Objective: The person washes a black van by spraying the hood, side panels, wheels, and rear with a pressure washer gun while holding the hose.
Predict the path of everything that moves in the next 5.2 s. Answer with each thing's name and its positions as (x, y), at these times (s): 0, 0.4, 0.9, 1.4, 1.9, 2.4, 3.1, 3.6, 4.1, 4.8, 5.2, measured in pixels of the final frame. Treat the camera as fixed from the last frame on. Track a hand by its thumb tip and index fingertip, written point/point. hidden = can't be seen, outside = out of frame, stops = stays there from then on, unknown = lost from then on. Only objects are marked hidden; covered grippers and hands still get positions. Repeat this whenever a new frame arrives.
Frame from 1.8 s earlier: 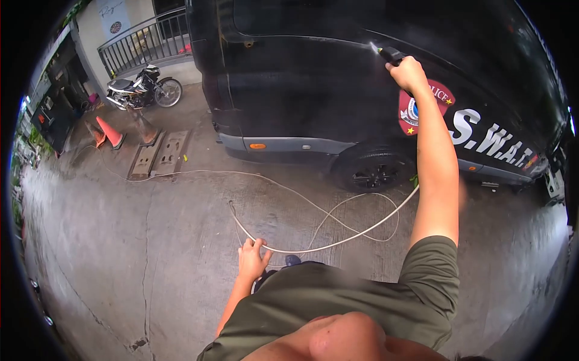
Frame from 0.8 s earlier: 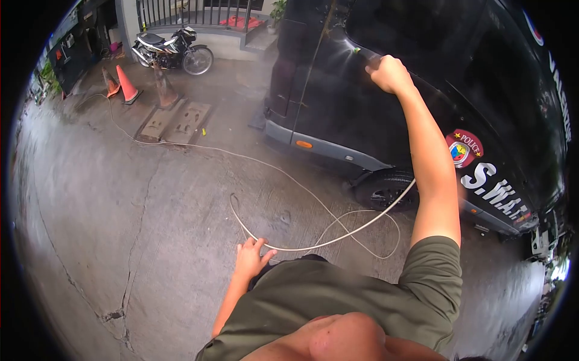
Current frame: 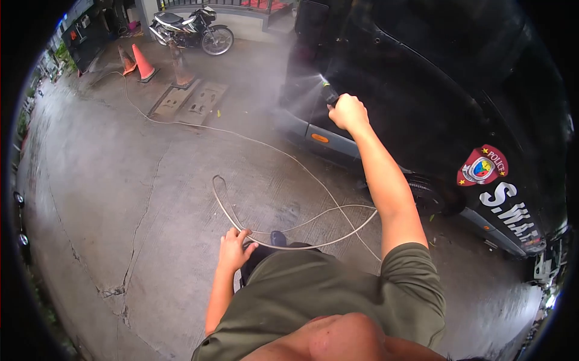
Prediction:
black pressure washer gun: (330, 95) (309, 153) (310, 153) (306, 112) (270, 109) (254, 90) (235, 108) (217, 118) (209, 12) outside (198, 64)
long beige hose: (261, 244) (227, 229) (163, 146) (201, 129) (181, 131) (177, 125) (180, 109) (215, 107) (178, 47) (161, 71) (163, 97)
left hand: (255, 245)/(249, 233) (227, 234)/(219, 223) (158, 146)/(155, 132) (166, 210)/(163, 209) (154, 152)/(155, 155) (147, 187)/(146, 191) (154, 29)/(151, 19) (151, 28)/(149, 20) (152, 12)/(149, 3) (145, 15)/(142, 5) (175, 57)/(176, 54)
right hand: (331, 108)/(340, 108) (309, 163)/(317, 161) (299, 153)/(307, 160) (293, 114)/(302, 123) (259, 113)/(268, 120) (244, 95)/(254, 100) (224, 115)/(233, 116) (206, 120)/(216, 123) (201, 19)/(206, 22) (220, 4)/(226, 11) (188, 67)/(194, 64)

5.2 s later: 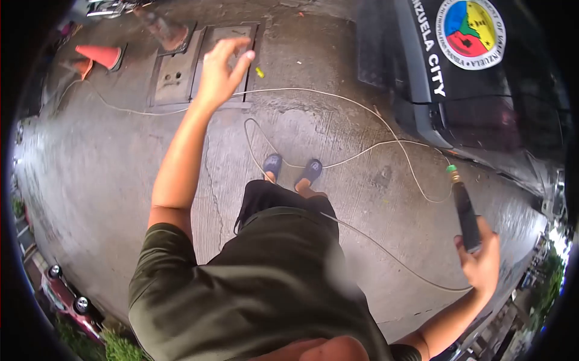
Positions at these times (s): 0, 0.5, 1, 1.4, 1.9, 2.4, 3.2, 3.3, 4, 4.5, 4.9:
black pressure washer gun: (466, 215) (344, 194) (325, 189) (323, 194) (315, 165) (308, 145) (268, 74) (271, 72) (279, 56) (284, 65) (285, 73)
long beige hose: (330, 217) (314, 210) (301, 197) (297, 203) (283, 189) (249, 152) (211, 90) (204, 91) (215, 100) (218, 99) (219, 99)
left hand: (250, 63)/(245, 50) (230, 254)/(228, 255) (218, 221)/(215, 219) (232, 233)/(229, 233) (224, 242)/(224, 243) (201, 202)/(202, 204) (198, 173)/(200, 177) (213, 194)/(215, 200) (196, 154)/(197, 159) (209, 179)/(210, 185) (195, 173)/(195, 178)
right hand: (463, 241)/(470, 230) (352, 209)/(354, 203) (333, 199)/(336, 194) (335, 204)/(337, 197) (330, 180)/(329, 167) (313, 160)/(319, 151) (276, 82)/(281, 78) (277, 79)/(283, 76) (282, 64)/(285, 61) (288, 73)/(295, 72) (288, 82)/(296, 81)

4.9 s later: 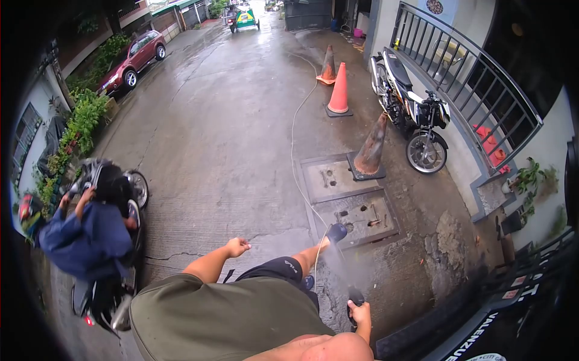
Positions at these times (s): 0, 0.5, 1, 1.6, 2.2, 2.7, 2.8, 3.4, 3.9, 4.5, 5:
black pressure washer gun: (356, 297) (339, 323) (336, 341) (331, 332) hidden hidden hidden hidden hidden hidden outside
long beige hose: (318, 253) (318, 279) (334, 303) (331, 288) (306, 359) outside outside (326, 344) (363, 348) (337, 314) (333, 287)
left hand: (251, 248)/(247, 246) (259, 241)/(254, 241) (330, 211)/(326, 211) (316, 223)/(314, 222) (318, 237)/(317, 233) (313, 245)/(313, 243) (306, 249)/(305, 247) (304, 227)/(300, 227) (337, 222)/(333, 222) (330, 224)/(327, 223) (342, 234)/(340, 233)
right hand: (348, 302)/(351, 307) (332, 324)/(331, 334) (329, 339)/(324, 347) (323, 329)/(324, 336) unknown

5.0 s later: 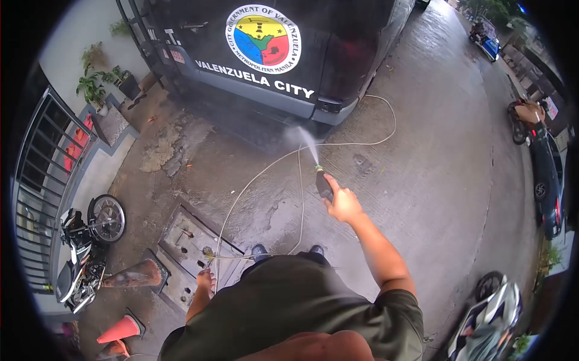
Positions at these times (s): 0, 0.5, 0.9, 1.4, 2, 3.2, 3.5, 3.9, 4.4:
black pressure washer gun: (324, 185) (361, 167) (339, 160) (304, 115) (279, 124) (299, 102) (302, 106) (309, 120) (335, 97)
long beige hose: (244, 257) (268, 254) (315, 242) (313, 245) (270, 232) (260, 231) (251, 238) (237, 240) (248, 205)
left hand: (209, 268)/(210, 269) (268, 259)/(265, 259) (270, 294)/(265, 295) (315, 244)/(310, 247) (273, 232)/(268, 237) (262, 231)/(252, 234) (253, 235)/(241, 241) (244, 243)/(232, 243) (249, 206)/(246, 207)
right hand: (326, 201)/(329, 174) (359, 177)/(364, 155) (342, 171)/(341, 149) (305, 124)/(304, 109) (280, 130)/(279, 119) (296, 115)/(305, 94) (299, 114)/(309, 98) (302, 127)/(316, 131) (326, 102)/(343, 107)

